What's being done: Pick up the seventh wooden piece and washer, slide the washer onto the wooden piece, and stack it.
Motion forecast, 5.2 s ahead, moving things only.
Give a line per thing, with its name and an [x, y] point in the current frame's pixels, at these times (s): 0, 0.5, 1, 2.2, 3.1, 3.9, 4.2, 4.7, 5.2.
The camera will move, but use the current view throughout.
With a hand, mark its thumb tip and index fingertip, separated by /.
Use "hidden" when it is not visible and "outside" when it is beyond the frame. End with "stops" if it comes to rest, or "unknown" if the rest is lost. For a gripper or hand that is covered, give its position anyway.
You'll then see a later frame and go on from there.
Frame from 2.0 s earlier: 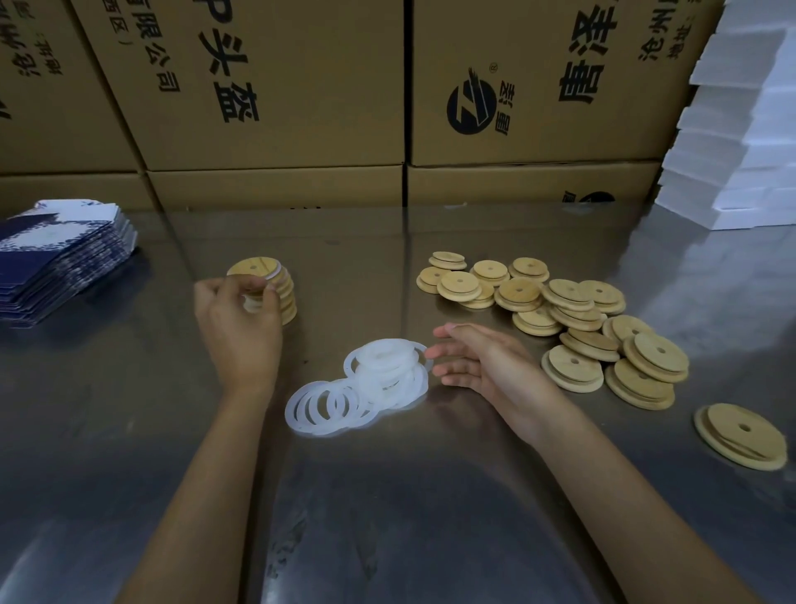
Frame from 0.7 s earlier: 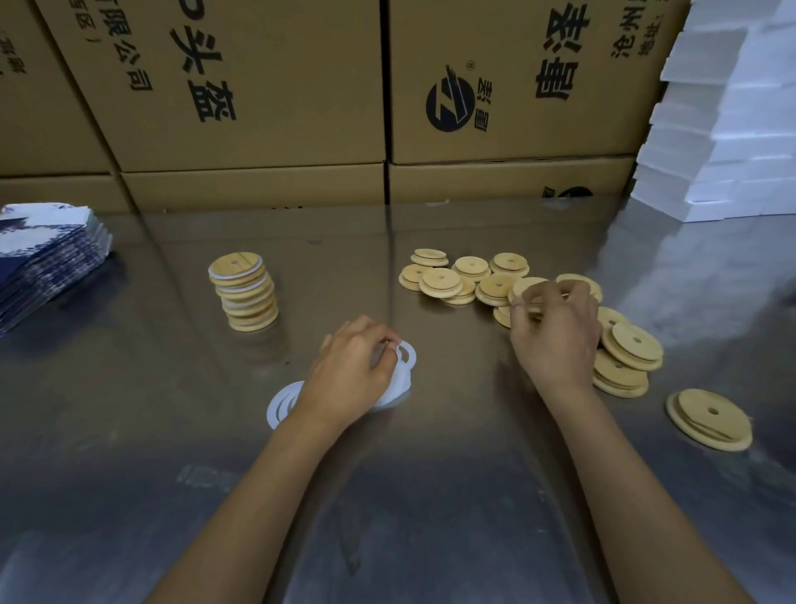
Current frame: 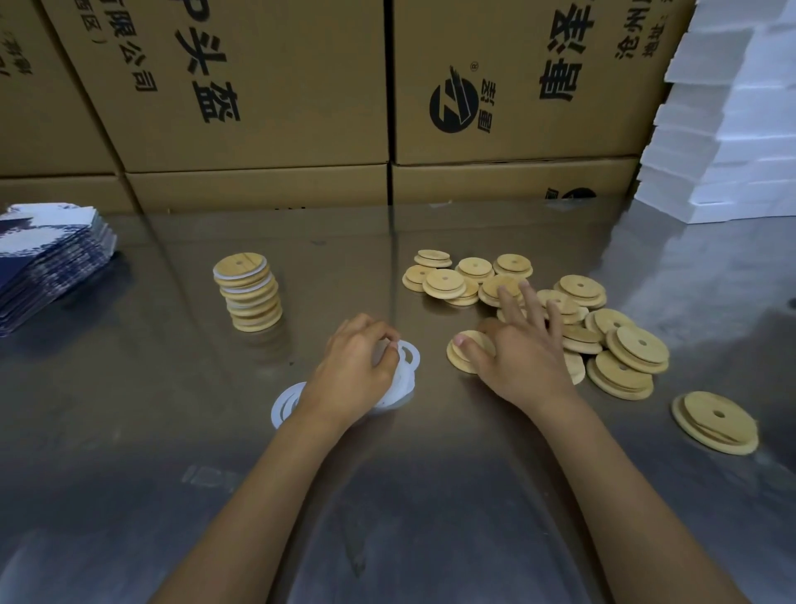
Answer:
round wooden lid: [469, 351] [457, 349] [453, 329] [441, 332] [433, 341] [421, 347] [424, 343] [427, 334] [413, 326]
white silicone washer ring: hidden hidden [387, 335] [443, 421] [420, 355] [420, 345] [422, 339] [425, 332] [413, 326]
left hand: [389, 341]/[398, 341] [358, 340]/[372, 323] [387, 330]/[382, 325] [438, 394]/[440, 398] [424, 332]/[427, 309] [404, 324]/[413, 316] [396, 323]/[410, 315] [399, 331]/[398, 320] [388, 320]/[386, 318]
right hand: [457, 334]/[474, 338] [436, 329]/[461, 308] [456, 323]/[457, 310] [448, 314]/[431, 319] [444, 312]/[419, 327] [424, 337]/[406, 328] [432, 332]/[411, 326] [438, 322]/[416, 318] [426, 334]/[423, 317]

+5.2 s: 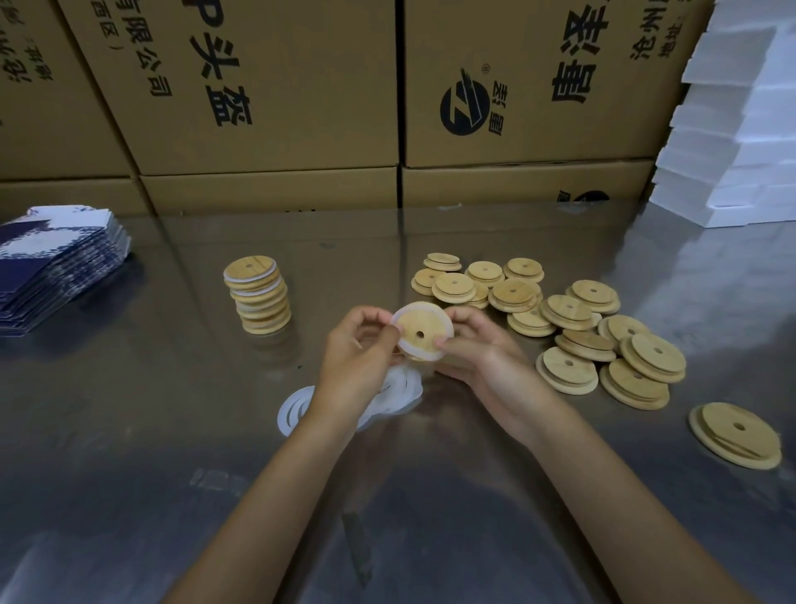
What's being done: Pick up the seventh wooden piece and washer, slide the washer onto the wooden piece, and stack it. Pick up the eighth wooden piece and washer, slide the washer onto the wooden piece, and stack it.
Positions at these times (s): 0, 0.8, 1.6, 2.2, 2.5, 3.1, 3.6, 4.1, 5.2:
round wooden lid: [422, 333] [442, 333] [442, 344] [442, 338] [451, 332] [444, 329] [431, 322] [382, 313] [409, 310]
white silicone washer ring: [422, 331] [439, 335] [441, 344] [440, 339] [450, 333] [443, 329] [431, 322] [382, 312] [409, 309]
left hand: [397, 325]/[395, 323] [404, 327]/[410, 333] [416, 333]/[415, 334] [404, 329]/[407, 335] [417, 331]/[416, 333] [417, 337]/[418, 342] [403, 326]/[406, 331] [365, 318]/[358, 299] [393, 318]/[385, 302]
right hand: [435, 340]/[432, 322] [442, 332]/[437, 318] [428, 342]/[420, 329] [435, 335]/[424, 321] [444, 325]/[428, 314] [445, 327]/[444, 317] [432, 330]/[434, 336] [435, 327]/[422, 337] [430, 330]/[413, 344]

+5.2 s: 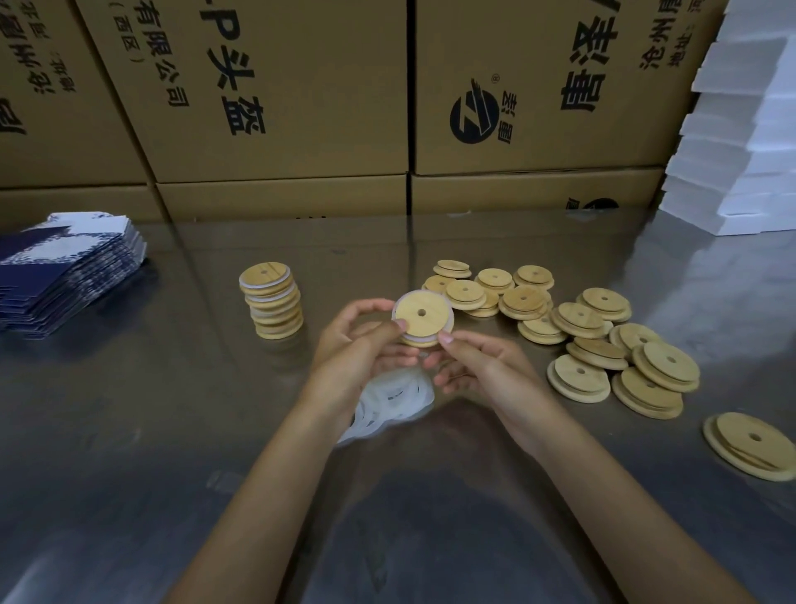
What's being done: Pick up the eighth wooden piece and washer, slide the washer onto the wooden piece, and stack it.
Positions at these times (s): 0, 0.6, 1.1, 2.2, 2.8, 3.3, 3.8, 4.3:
round wooden lid: [423, 318] [333, 327] [315, 327] stops
white silicone washer ring: [423, 316] [333, 327] [315, 327] stops
round wooden lid: [580, 319] [580, 319] [579, 319] [433, 334] [469, 338] [465, 337] [430, 359] [437, 351]
white silicone washer ring: hidden hidden hidden hidden hidden [416, 364] [433, 350] [436, 347]
left hand: [407, 325]/[398, 308] [344, 339]/[339, 323] [349, 338]/[334, 327] [419, 331]/[415, 312] [365, 351]/[379, 355] [398, 346]/[406, 343] [413, 330]/[422, 324] [410, 330]/[417, 326]
right hand: [442, 336]/[426, 351] [462, 328]/[445, 349] [519, 332]/[514, 316] [429, 354]/[445, 311] [467, 341]/[473, 329] [472, 338]/[468, 327] [435, 357]/[422, 336] [445, 346]/[427, 331]

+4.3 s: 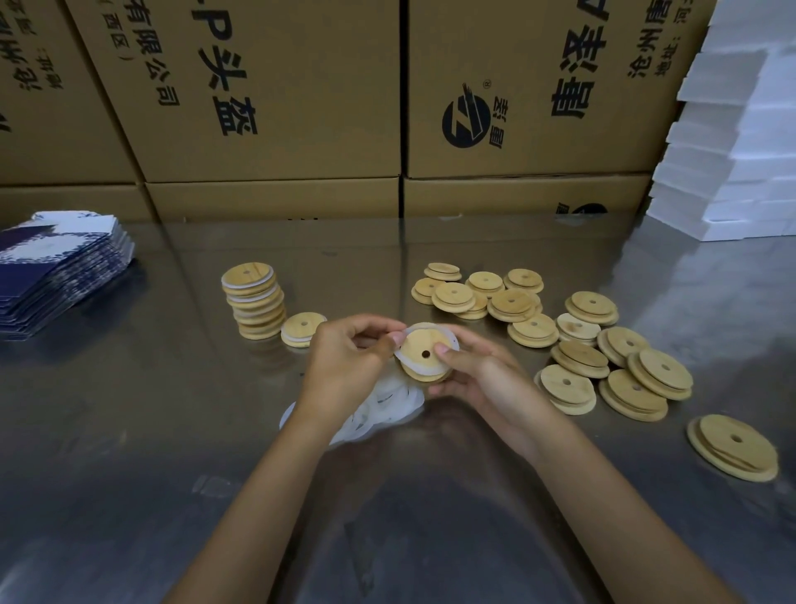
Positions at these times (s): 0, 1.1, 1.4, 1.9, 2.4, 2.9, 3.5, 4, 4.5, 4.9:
round wooden lid: [427, 354] [430, 358] [432, 360] [439, 353] [425, 336] [427, 347] [439, 332] [444, 354] [451, 345] [449, 342]
white silicone washer ring: [425, 350] [428, 358] [432, 360] [437, 349] [424, 336] [426, 346] [438, 333] [441, 354] [448, 347] [448, 342]
left hand: [400, 333]/[407, 328] [403, 340]/[407, 337] [406, 341]/[412, 337] [408, 344]/[411, 338] [400, 336]/[395, 333] [392, 331]/[397, 333] [414, 336]/[413, 345] [408, 344]/[409, 353] [417, 346]/[426, 352] [434, 355]/[432, 364]
right hand: [435, 349]/[417, 333] [433, 344]/[423, 339] [439, 334]/[424, 338] [451, 328]/[434, 329] [445, 336]/[437, 330] [434, 348]/[432, 341] [449, 333]/[441, 325] [440, 347]/[428, 337] [448, 338]/[433, 329] [447, 333]/[443, 328]

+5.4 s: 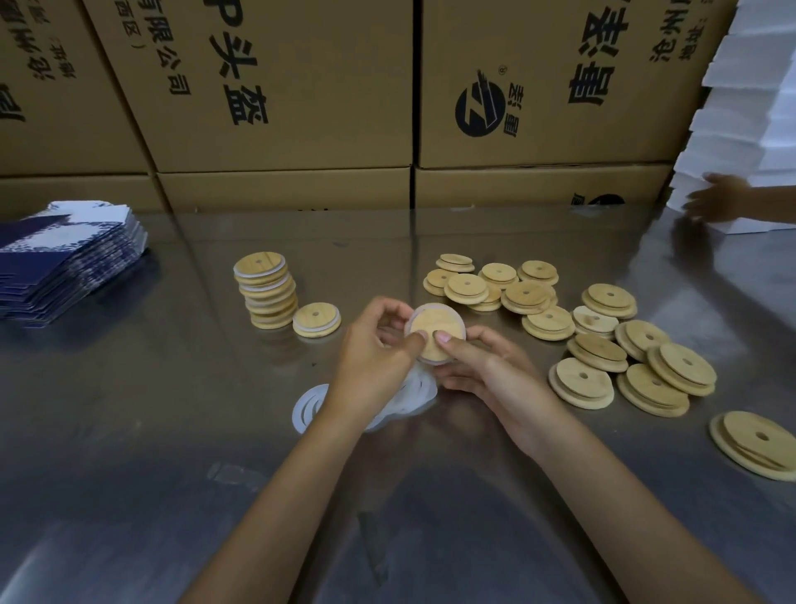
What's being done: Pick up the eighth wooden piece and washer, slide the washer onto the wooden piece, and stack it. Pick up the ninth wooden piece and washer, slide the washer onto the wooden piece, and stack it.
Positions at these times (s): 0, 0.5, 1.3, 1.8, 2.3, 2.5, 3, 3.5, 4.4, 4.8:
round wooden lid: [435, 333] [426, 329] [313, 313] stops
white silicone washer ring: [435, 333] [426, 329] [313, 315] stops
round wooden lid: [598, 352] [598, 352] [598, 352] [598, 352] [523, 350] [492, 349] [466, 350] [451, 336] [449, 342] [430, 359]
white silicone washer ring: hidden hidden hidden hidden hidden hidden hidden hidden [446, 362] [435, 348]
left hand: [423, 332]/[418, 318] [442, 355]/[420, 299] [329, 323]/[295, 309] [316, 324]/[299, 305] [373, 328]/[375, 308] [383, 330]/[386, 311] [401, 344]/[407, 326] [412, 320]/[419, 313] [438, 339]/[433, 334] [417, 326]/[420, 322]
right hand: [438, 335]/[437, 337] [447, 326]/[434, 354] [448, 326]/[433, 345] [474, 331]/[464, 329] [516, 348]/[539, 327] [489, 346]/[487, 339] [455, 357]/[471, 333] [446, 341]/[452, 326] [472, 303]/[431, 325] [432, 352]/[420, 330]

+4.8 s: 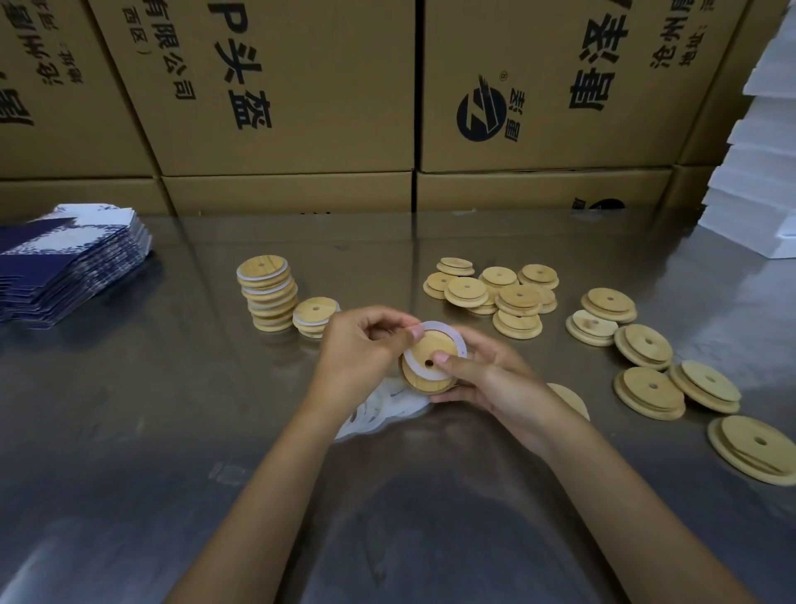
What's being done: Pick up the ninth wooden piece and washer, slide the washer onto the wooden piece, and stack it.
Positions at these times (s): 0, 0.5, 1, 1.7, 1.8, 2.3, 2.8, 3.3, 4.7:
round wooden lid: [430, 362] [442, 355] [448, 342] [449, 353] [447, 354] [459, 346] [461, 331] [465, 344] [451, 326]
white silicone washer ring: [435, 351] [439, 347] [447, 337] [449, 352] [447, 353] [458, 347] [459, 332] [461, 345] [449, 326]
left hand: [418, 329]/[420, 325] [415, 338]/[416, 332] [418, 334]/[414, 332] [425, 341]/[424, 339] [421, 340]/[421, 342] [422, 349]/[432, 352] [434, 340]/[433, 344] [431, 346]/[433, 354] [431, 337]/[424, 336]
right hand: [432, 355]/[420, 333] [448, 340]/[434, 332] [457, 333]/[444, 321] [448, 343]/[440, 337] [447, 344]/[439, 335] [466, 338]/[454, 327] [466, 327]/[455, 317] [460, 331]/[444, 329] [452, 330]/[451, 335]

